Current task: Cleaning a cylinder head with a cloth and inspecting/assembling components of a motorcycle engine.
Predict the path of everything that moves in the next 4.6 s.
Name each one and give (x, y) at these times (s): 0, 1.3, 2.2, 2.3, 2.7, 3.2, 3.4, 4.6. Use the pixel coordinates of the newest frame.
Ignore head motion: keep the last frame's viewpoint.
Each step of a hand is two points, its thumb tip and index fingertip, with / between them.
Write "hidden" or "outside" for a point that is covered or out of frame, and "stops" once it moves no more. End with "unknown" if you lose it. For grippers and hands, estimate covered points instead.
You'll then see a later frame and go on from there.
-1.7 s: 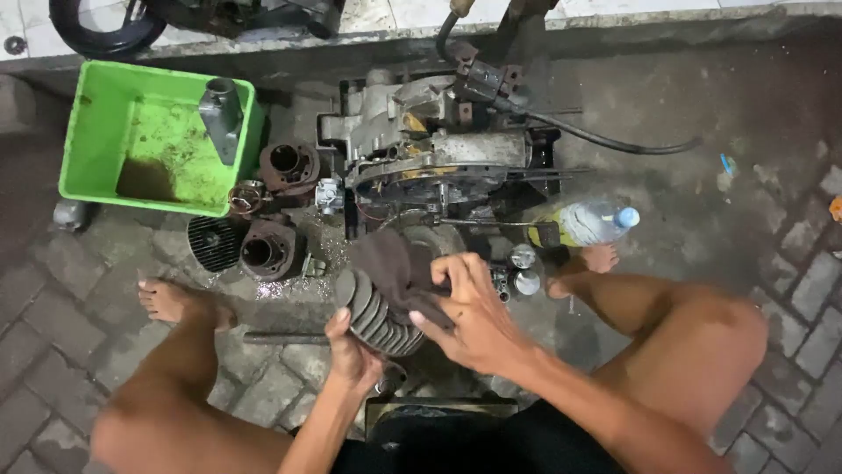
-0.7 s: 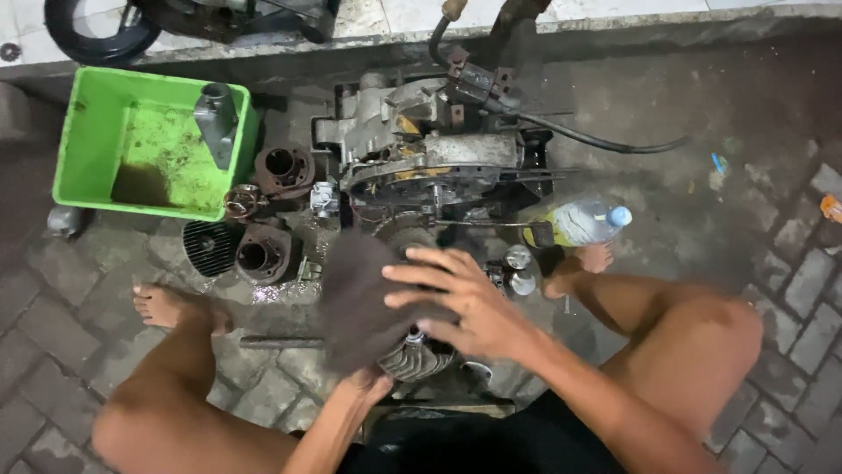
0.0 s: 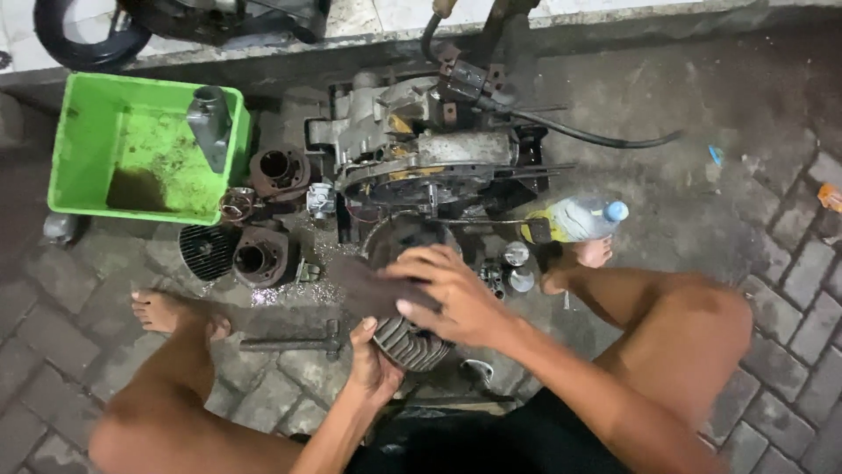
finned metal cylinder head: (409, 341) (408, 345) (370, 316) (359, 311) (367, 317) (370, 309) (367, 317) (356, 317)
dark brown cloth: (378, 287) (396, 268) (410, 268) (407, 270) (394, 278) (390, 267) (387, 270) (382, 277)
left hand: (375, 320)/(394, 296) (373, 342)/(409, 310) (328, 325)/(367, 271) (324, 320)/(356, 270) (344, 314)/(374, 279) (347, 305)/(373, 279) (342, 308)/(375, 278) (321, 313)/(355, 272)
right hand: (400, 304)/(390, 297) (417, 278)/(403, 272) (435, 288)/(418, 259) (425, 324)/(425, 273) (401, 350)/(393, 332) (404, 318)/(389, 316) (399, 319)/(398, 309) (416, 320)/(409, 302)

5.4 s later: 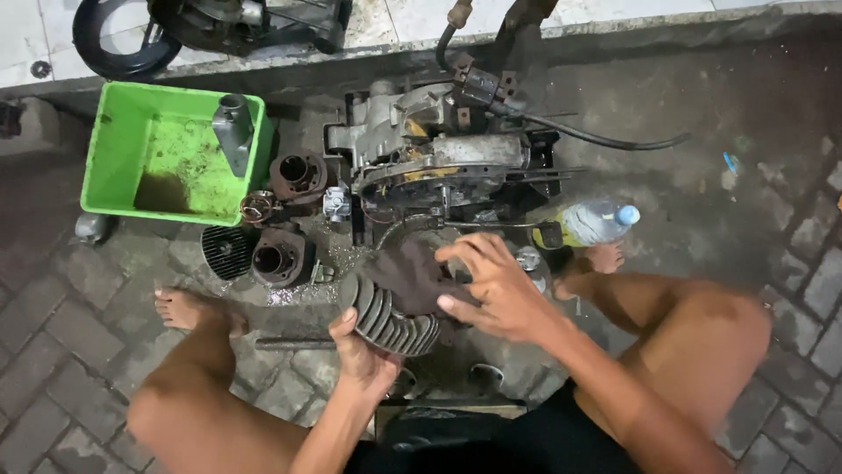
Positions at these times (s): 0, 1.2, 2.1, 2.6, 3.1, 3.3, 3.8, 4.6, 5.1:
finned metal cylinder head: (387, 317) (385, 310) (413, 357) (421, 346) (406, 323) (384, 308) (341, 284) (348, 278) (374, 277)
dark brown cloth: (412, 275) (412, 241) (371, 302) (384, 280) (394, 251) (405, 244) (409, 282) (405, 282) (420, 249)
left hand: (355, 310)/(388, 275) (340, 323)/(372, 268) (372, 334)/(401, 306) (392, 327)/(413, 317) (373, 325)/(398, 295) (344, 315)/(377, 273) (296, 290)/(338, 259) (328, 289)/(357, 268) (337, 289)/(366, 272)
right hand: (441, 305)/(458, 309) (431, 269)/(408, 261) (402, 326)/(369, 296) (392, 300)/(388, 301) (411, 259)/(426, 290) (422, 252)/(421, 272) (402, 336)/(395, 292) (397, 336)/(390, 292) (445, 249)/(432, 259)

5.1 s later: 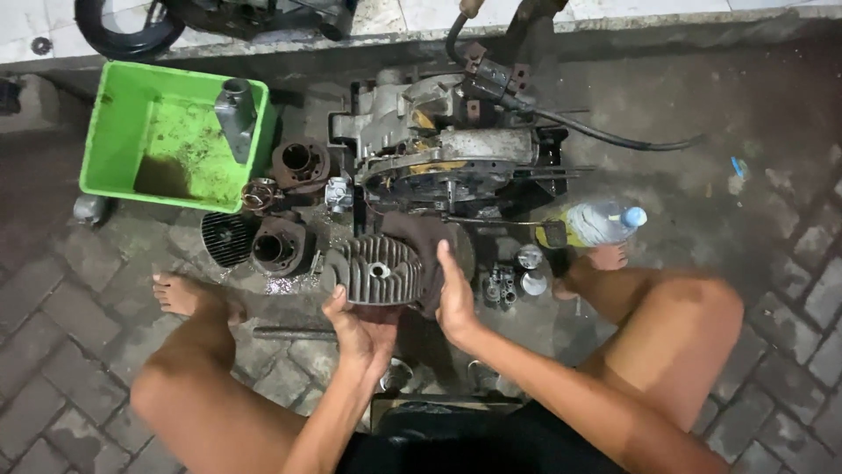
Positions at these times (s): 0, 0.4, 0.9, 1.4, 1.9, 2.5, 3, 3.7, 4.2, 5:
finned metal cylinder head: (374, 271) (383, 275) (373, 268) (373, 270) (372, 280) (365, 284) (366, 279) (371, 279) (386, 287) (358, 273)
dark brown cloth: (421, 244) (418, 241) (436, 270) (415, 239) (395, 262) (396, 267) (393, 264) (398, 264) (406, 260) (410, 259)
left hand: (336, 282)/(366, 265) (343, 273)/(373, 264) (353, 277)/(364, 273) (336, 278)/(369, 263) (342, 276)/(380, 267) (343, 281)/(372, 273) (346, 273)/(379, 270) (350, 274)/(385, 270) (354, 280)/(386, 272) (326, 275)/(359, 263)
right hand: (446, 244)/(432, 254) (434, 238)/(425, 236) (449, 282)/(433, 293) (418, 250)/(405, 254) (390, 285)/(393, 274) (388, 291)/(393, 289) (389, 298)/(389, 279) (395, 286)/(395, 276) (412, 256)/(422, 239) (411, 294)/(399, 271)

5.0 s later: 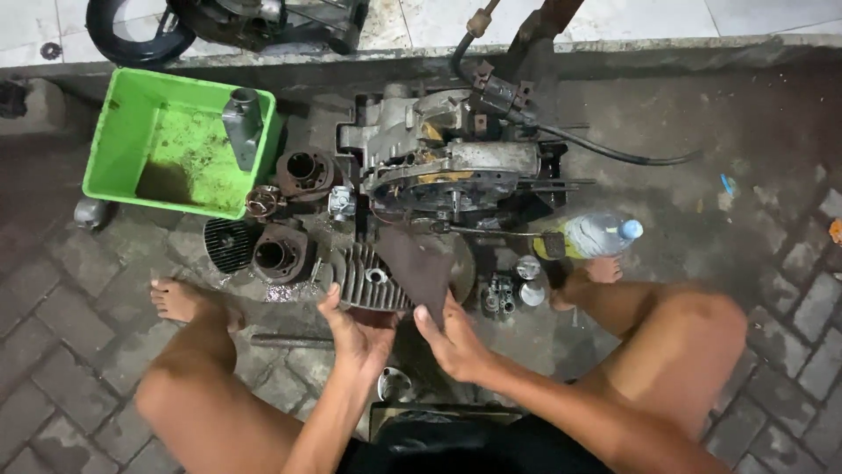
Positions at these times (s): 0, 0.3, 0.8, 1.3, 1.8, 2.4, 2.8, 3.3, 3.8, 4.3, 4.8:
finned metal cylinder head: (364, 278) (378, 277) (384, 276) (371, 276) (358, 294) (286, 251) (299, 234) (312, 254) (341, 310) (353, 308) (308, 281)
dark brown cloth: (416, 266) (422, 247) (429, 264) (443, 268) (412, 269) (332, 185) (362, 119) (383, 122) stops
left hand: (333, 279)/(365, 268) (340, 286)/(372, 273) (350, 282)/(377, 268) (331, 277)/(362, 265) (324, 298)/(353, 281) (230, 260)/(275, 227) (261, 249)/(290, 215) (258, 266)/(301, 225) (300, 305)/(341, 296) (329, 314)/(346, 301) (285, 291)/(287, 299)
right hand: (417, 300)/(405, 277) (420, 242)/(409, 277) (431, 245)/(423, 262) (443, 265)/(447, 270) (406, 310)/(401, 281) (309, 230)/(323, 245) (344, 90)/(359, 70) (303, 153)/(312, 137) (353, 313)/(365, 303) (366, 313)/(370, 311) (326, 285)/(332, 278)

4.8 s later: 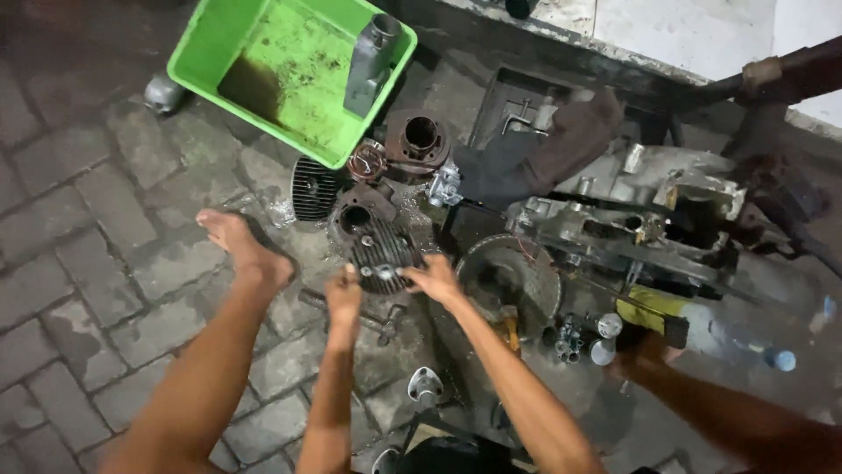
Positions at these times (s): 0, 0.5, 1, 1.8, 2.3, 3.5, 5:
finned metal cylinder head: (380, 258) (354, 220) stops
round metal bowl with brush: (508, 286) (508, 286) (508, 286) (513, 294) (509, 299) (478, 289) (538, 290)
left hand: (355, 261)/(349, 266) (319, 233)/(320, 232) (214, 216)/(223, 232) (459, 306)/(458, 298) (453, 299)/(451, 290) (431, 300)/(423, 286) (485, 307)/(484, 305)
right hand: (402, 273)/(406, 264) (375, 238)/(390, 219) (434, 270)/(444, 250) (549, 310)/(561, 295) (551, 330)/(561, 316) (507, 324)/(506, 320) (556, 333)/(572, 328)

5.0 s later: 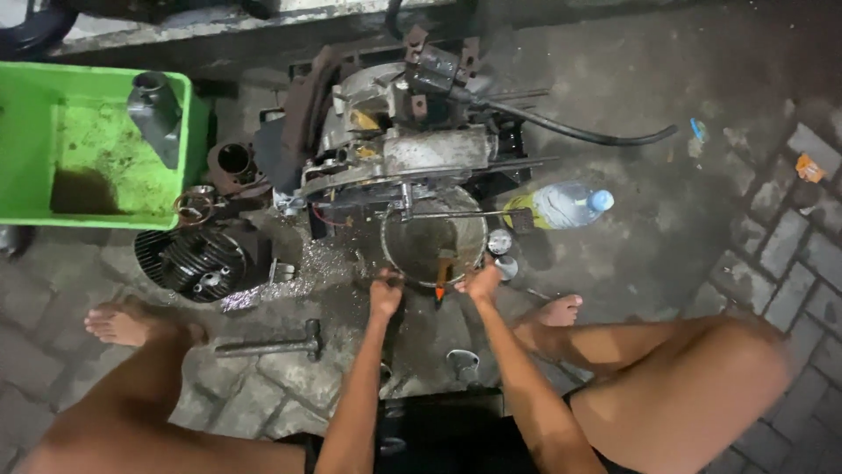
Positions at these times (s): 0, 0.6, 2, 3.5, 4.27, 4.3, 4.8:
round metal bowl with brush: (434, 237) (419, 241) stops
motorcycle engine crankcase: (401, 136) (401, 136) (401, 136) (401, 136) (402, 148) (403, 150) (394, 154)
left hand: (399, 275)/(400, 273) (385, 275)/(379, 271) (392, 288)/(393, 289) (279, 201)/(261, 177) (286, 105)/(271, 92) (286, 105)/(272, 92) (283, 114)/(274, 104)
right hand: (468, 265)/(483, 254) (447, 282)/(450, 280) (437, 283)/(446, 278) (512, 155)/(542, 132) (526, 151)/(524, 147) (529, 152)/(524, 148) (521, 155)/(518, 148)

